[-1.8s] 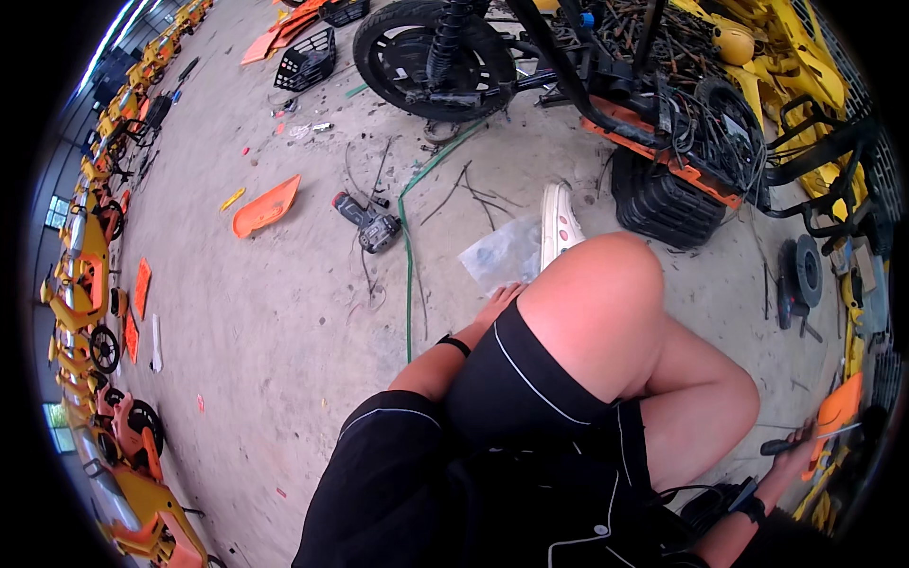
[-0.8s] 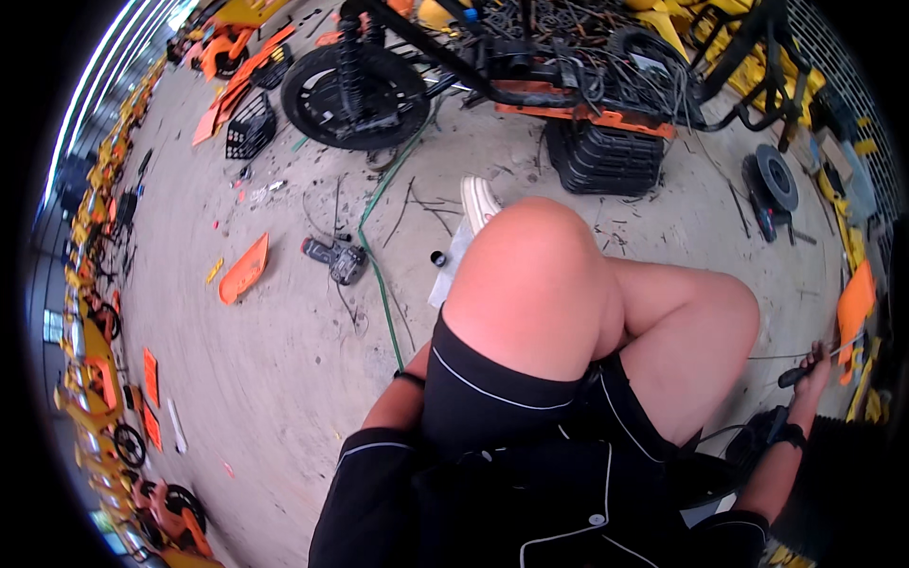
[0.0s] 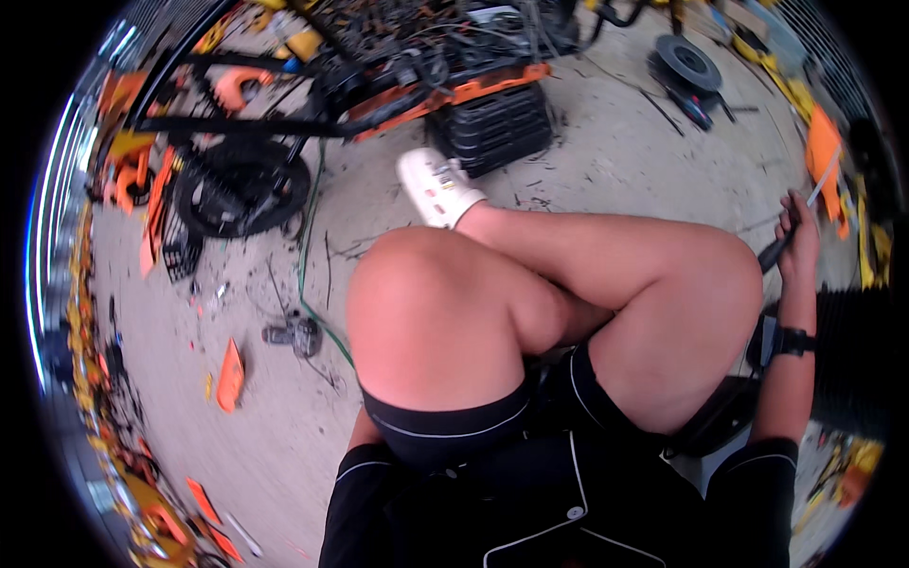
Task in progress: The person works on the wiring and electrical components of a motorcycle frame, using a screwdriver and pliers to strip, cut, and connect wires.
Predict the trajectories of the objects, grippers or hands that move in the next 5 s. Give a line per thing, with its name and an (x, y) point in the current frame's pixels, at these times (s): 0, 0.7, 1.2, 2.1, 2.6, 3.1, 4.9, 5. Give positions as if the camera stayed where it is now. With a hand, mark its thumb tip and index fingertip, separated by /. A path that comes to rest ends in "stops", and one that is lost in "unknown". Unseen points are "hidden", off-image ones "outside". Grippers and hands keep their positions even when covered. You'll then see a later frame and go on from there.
long black-handled screwdriver: (795, 223) (767, 233) (740, 179) (714, 198) (782, 246) (838, 251) (819, 231) (819, 228)
translucent white plastic bag: (406, 276) (446, 221) (446, 221) (446, 221) (446, 221) (444, 250) (345, 250) (345, 250)
grey cable piece: (757, 224) (733, 237) (723, 148) (696, 169) (779, 220) (775, 302) hidden hidden
left hand: (546, 319)/(552, 301) (520, 319)/(526, 301) (511, 321)/(517, 304) (524, 323)/(530, 307) (537, 301)/(542, 282) (483, 286)/(480, 267) (378, 282)/(371, 274) (376, 278)/(369, 271)
right hand: (796, 195)/(788, 189) (767, 205)/(758, 203) (723, 159)/(713, 161) (694, 194)/(688, 194) (771, 240)/(762, 234) (832, 234)/(819, 215) (811, 223)/(803, 218) (810, 221)/(802, 216)

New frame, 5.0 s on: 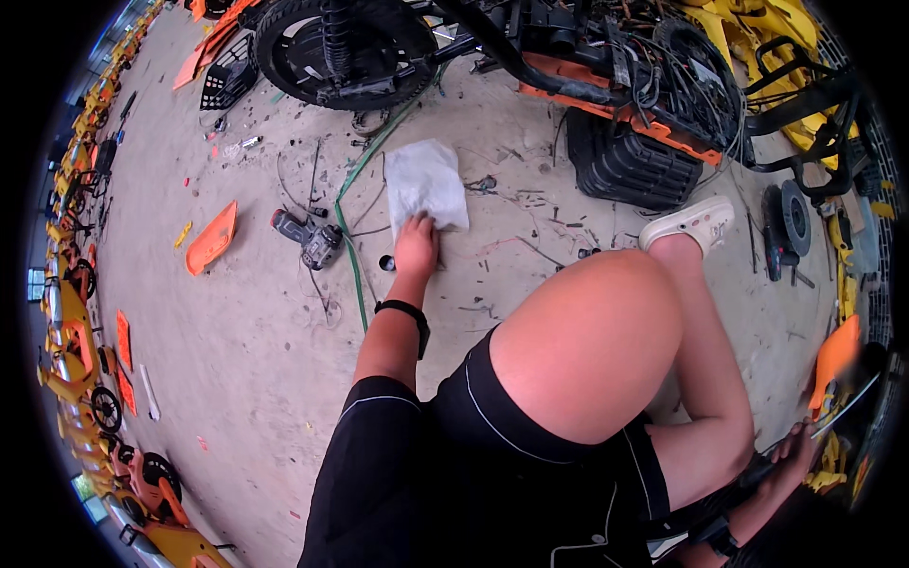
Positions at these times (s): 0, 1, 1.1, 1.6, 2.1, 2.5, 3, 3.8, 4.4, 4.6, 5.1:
long black-handled screwdriver: (812, 436) (796, 448) (797, 445) (825, 469) (851, 462) (834, 464) (815, 361) (766, 302) (816, 369) (804, 356) (796, 330)
translucent white plastic bag: (426, 185) (399, 165) (433, 166) (518, 235) (528, 229) (536, 224) (546, 218) stops
grey cable piece: hidden hidden hidden hidden hidden (796, 427) (799, 347) (759, 286) (810, 350) (797, 337) (789, 311)
left hand: (433, 227)/(429, 215) (432, 190)/(432, 176) (463, 209)/(466, 194) (500, 286)/(512, 277) (519, 307)/(525, 285) (634, 375)/(644, 354) (679, 381)/(677, 363) (784, 374)/(760, 374) (809, 414)/(772, 442) (804, 399)/(775, 417) (676, 312)/(652, 324)
right hand: (811, 427)/(808, 418) (798, 438)/(794, 429) (802, 432)/(798, 422) (843, 453)/(841, 437) unknown

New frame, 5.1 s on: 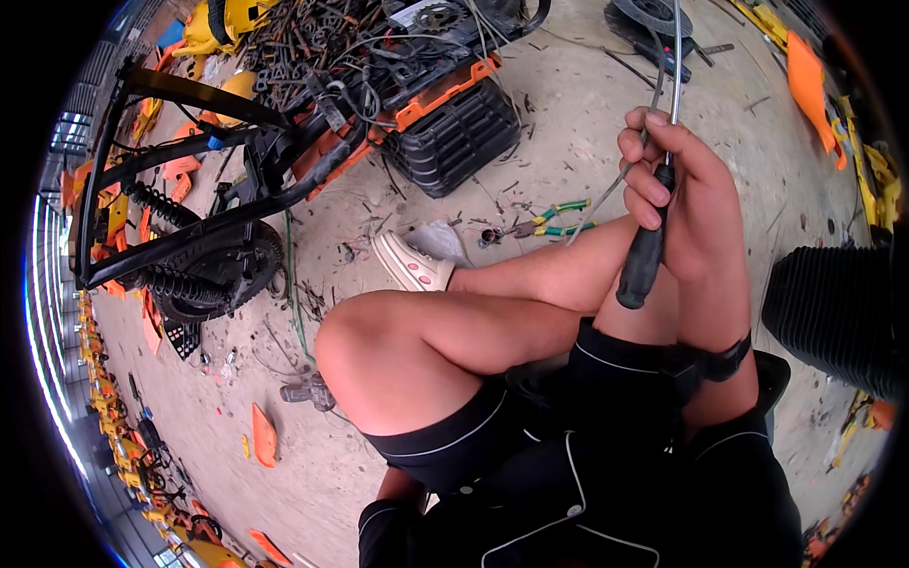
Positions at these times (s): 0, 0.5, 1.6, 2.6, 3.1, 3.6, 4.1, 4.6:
long black-handled screwdriver: (669, 159) (579, 153) (552, 208) (509, 204) (506, 204) (498, 218) (497, 189) (496, 136)
grey cable piece: (636, 149) (558, 132) (531, 202) (486, 193) (486, 194) (454, 199) (468, 182) (455, 159)
left hand: (453, 316)/(458, 332) (263, 341)/(276, 332) (457, 200)/(457, 189) (488, 207)/(500, 200) (491, 209)/(495, 201) (457, 203)/(467, 198) (468, 190)/(480, 185) (446, 159)/(454, 151)
right hand: (659, 121)/(630, 120) (564, 126)/(546, 130) (529, 193)/(521, 197) (494, 221)/(487, 223) (491, 221)/(486, 223) (485, 231)/(484, 235) (493, 189)/(492, 215) (491, 148)/(493, 166)

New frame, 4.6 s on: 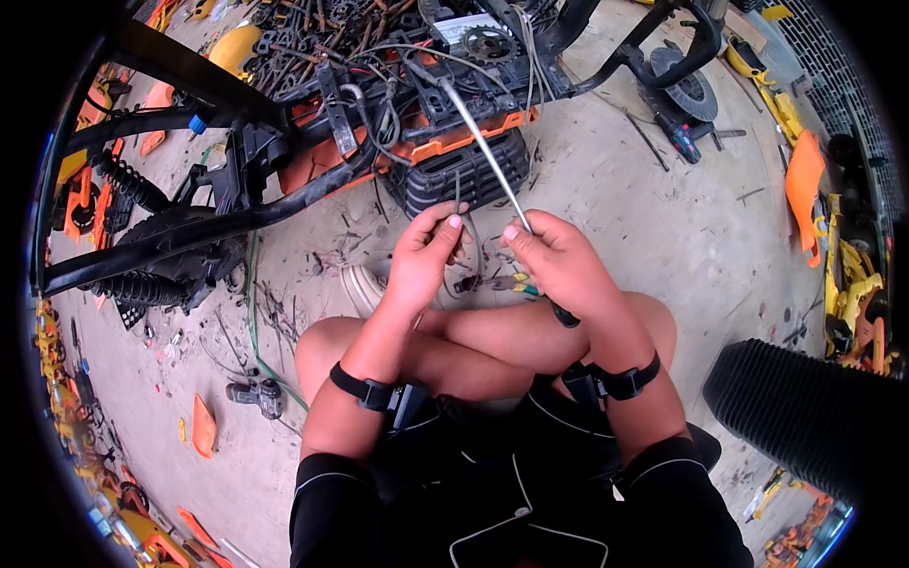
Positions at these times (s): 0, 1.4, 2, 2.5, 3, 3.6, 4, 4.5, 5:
long black-handled screwdriver: (520, 216) (524, 244) stops
green and yellow pliers: (523, 284) (521, 278) (513, 269) (550, 256) (499, 254) (437, 271) (434, 281) (462, 312) (463, 296)
grey cable piece: (464, 220) (438, 232) (459, 234) (464, 230) (446, 270) (444, 265) (443, 261) (441, 256) (442, 247)
left hand: (456, 219)/(464, 209) (433, 202)/(440, 200) (440, 200)/(446, 201) (458, 209)/(462, 209) (453, 240)/(454, 234) (402, 215)/(396, 203) (427, 229)/(417, 221) (434, 256)/(444, 246) (424, 239)/(439, 233)
right hand: (514, 232)/(507, 247) (538, 284)/(535, 259) (524, 282)/(527, 262) (556, 246)/(541, 238) (492, 265)/(481, 247) (427, 269)/(424, 250) (425, 293)/(417, 281) (459, 345)/(431, 322) (461, 330)/(438, 297)

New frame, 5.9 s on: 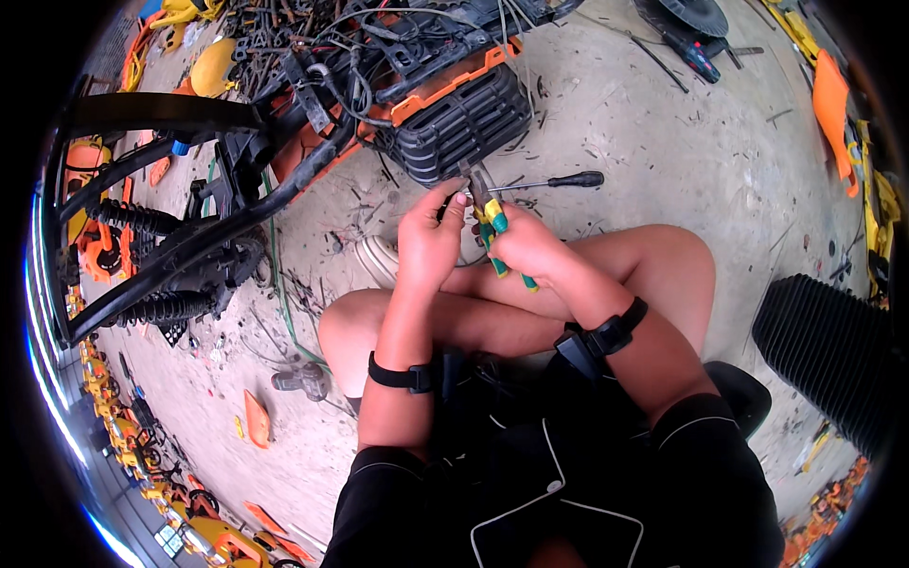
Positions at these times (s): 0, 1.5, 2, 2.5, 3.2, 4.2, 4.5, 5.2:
green and yellow pliers: (493, 222) (482, 217) (454, 214) (459, 213) (461, 214) (467, 220) stops
grey cable piece: (466, 199) (458, 203) (422, 193) (421, 188) (419, 188) (438, 193) stops
left hand: (462, 196)/(462, 184) (472, 193)/(453, 203) (427, 178)/(432, 199) (431, 174)/(432, 202) (431, 174)/(435, 191) (454, 178)/(446, 195) stops
right hand: (494, 246)/(477, 224) (493, 238)/(489, 221) (476, 258)/(466, 207) (470, 246)/(474, 214) (472, 242)/(474, 214) (472, 250)/(480, 226) stops

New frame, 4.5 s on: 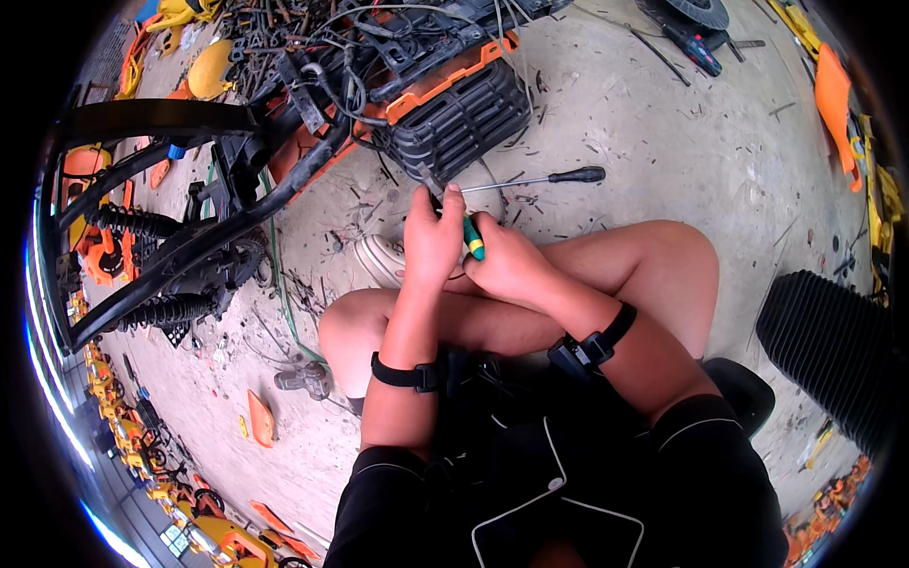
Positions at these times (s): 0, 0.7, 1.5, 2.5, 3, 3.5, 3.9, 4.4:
green and yellow pliers: (467, 227) (469, 229) (470, 230) (481, 200) (482, 201) (538, 156) (499, 177) (479, 185)
grey cable piece: (438, 202) (439, 201) (443, 201) (475, 256) (477, 254) (479, 247) (470, 228) (449, 187)
left hand: (454, 186)/(445, 201) (457, 189)/(446, 195) (461, 190)/(450, 196) (451, 192)/(448, 206) (451, 188)/(448, 198) (465, 193)/(463, 202) (461, 188)/(463, 196) (441, 182)/(453, 182)
right hand: (472, 259)/(480, 233) (471, 258)/(481, 232) (472, 260)/(483, 233) (514, 222)/(505, 207) (507, 228)/(495, 215) (533, 182)/(521, 167) (500, 210)/(490, 185) (499, 229)/(471, 194)

